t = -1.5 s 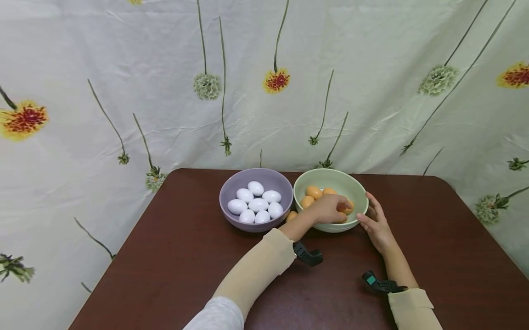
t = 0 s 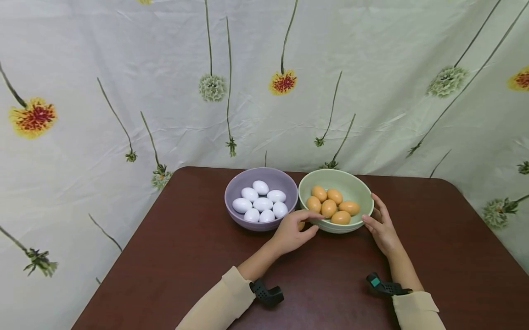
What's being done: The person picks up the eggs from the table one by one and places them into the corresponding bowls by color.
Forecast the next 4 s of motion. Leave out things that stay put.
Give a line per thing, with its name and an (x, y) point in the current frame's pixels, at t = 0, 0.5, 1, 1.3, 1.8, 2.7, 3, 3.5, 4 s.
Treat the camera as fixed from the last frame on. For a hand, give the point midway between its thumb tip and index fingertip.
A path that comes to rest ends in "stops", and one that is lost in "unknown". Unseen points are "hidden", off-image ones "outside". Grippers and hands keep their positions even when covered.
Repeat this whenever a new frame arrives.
brown egg: (298, 220) (298, 220) (298, 220) (304, 225) (306, 237) (310, 228) (313, 219) (319, 207) (329, 202)
left hand: (309, 222) (299, 226) (299, 226) (298, 229) (301, 235) (306, 228) (308, 220) (315, 208) (324, 202)

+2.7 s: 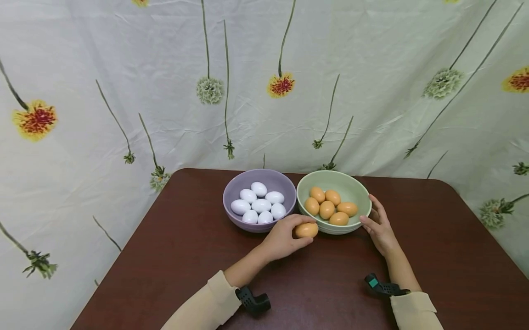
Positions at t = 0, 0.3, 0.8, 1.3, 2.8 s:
brown egg: (307, 230) (309, 221) (316, 209) (325, 204) hidden
left hand: (303, 229) (306, 221) (313, 209) (321, 204) unknown

